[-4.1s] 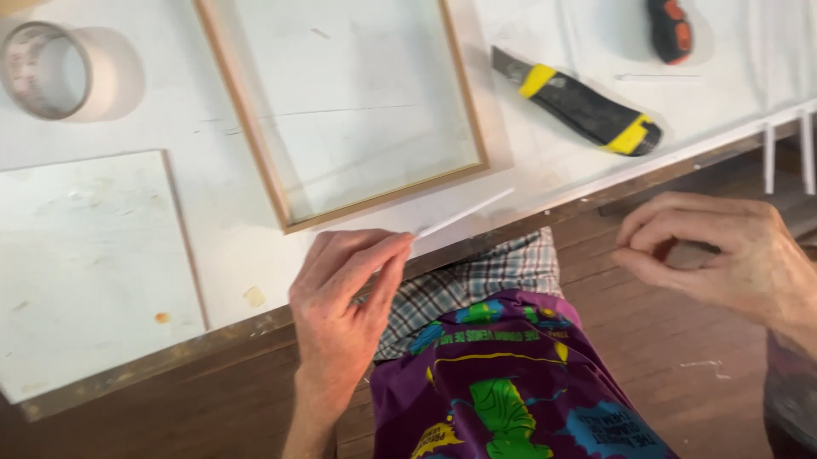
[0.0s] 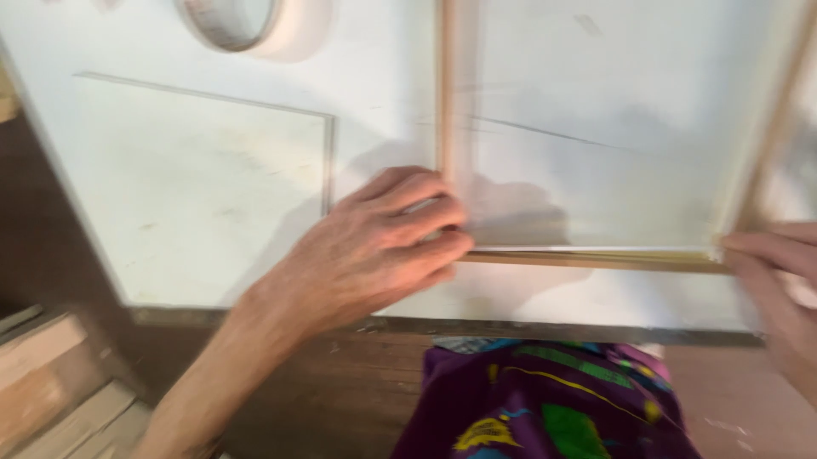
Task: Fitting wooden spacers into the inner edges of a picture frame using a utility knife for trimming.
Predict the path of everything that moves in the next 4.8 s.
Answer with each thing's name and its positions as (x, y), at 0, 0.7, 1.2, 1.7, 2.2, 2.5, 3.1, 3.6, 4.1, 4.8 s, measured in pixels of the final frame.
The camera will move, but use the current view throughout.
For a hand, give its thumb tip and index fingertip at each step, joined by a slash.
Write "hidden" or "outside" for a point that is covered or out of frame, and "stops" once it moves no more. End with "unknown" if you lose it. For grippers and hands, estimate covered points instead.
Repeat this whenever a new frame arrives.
thin white spacer strip: (587, 249) (491, 252) (499, 250) (504, 250) (515, 251) (525, 252) (572, 258) (570, 252) (574, 250) (577, 251)
left hand: (452, 264)/(450, 249) (638, 269)/(660, 268) (622, 258)/(637, 276) (631, 255)/(634, 281) (616, 271)/(655, 279) (634, 261)/(656, 270) (448, 261)/(455, 243) (423, 240)/(445, 246) (482, 254)/(496, 252) (483, 244)/(509, 252)
right hand: (736, 257)/(723, 247) (712, 283)/(726, 247) (720, 266)/(744, 250) (714, 272)/(721, 248) (737, 274)/(729, 250) (722, 270)/(716, 249) (738, 289)/(709, 245) (701, 291)/(662, 256) (615, 269)/(608, 242) (617, 278)/(619, 250)

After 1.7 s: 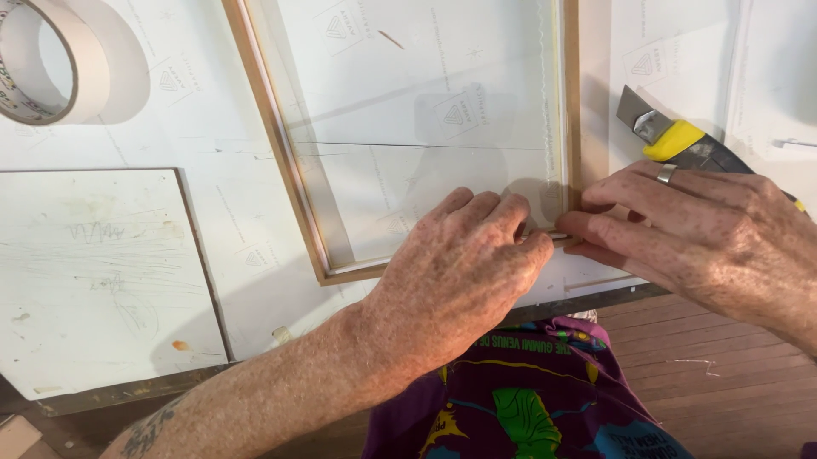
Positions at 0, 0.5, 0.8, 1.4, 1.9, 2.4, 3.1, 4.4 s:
thin white spacer strip: (383, 261) (395, 260) (402, 259) (453, 254) (445, 250) (444, 248) (448, 248) (418, 255)
left hand: (503, 240)/(508, 265) (494, 258)/(522, 260) (504, 246)/(521, 251) (332, 285)/(329, 267) (293, 271)/(315, 273) (368, 269)/(374, 266) (362, 260)/(383, 264) (522, 240)/(536, 236)
right hand: (571, 242)/(571, 218) (594, 238)/(578, 219) (579, 238)/(569, 219) (609, 249)/(577, 213) (576, 259)/(539, 232) (482, 259)/(468, 235) (493, 265)/(486, 239) (568, 243)/(588, 210)

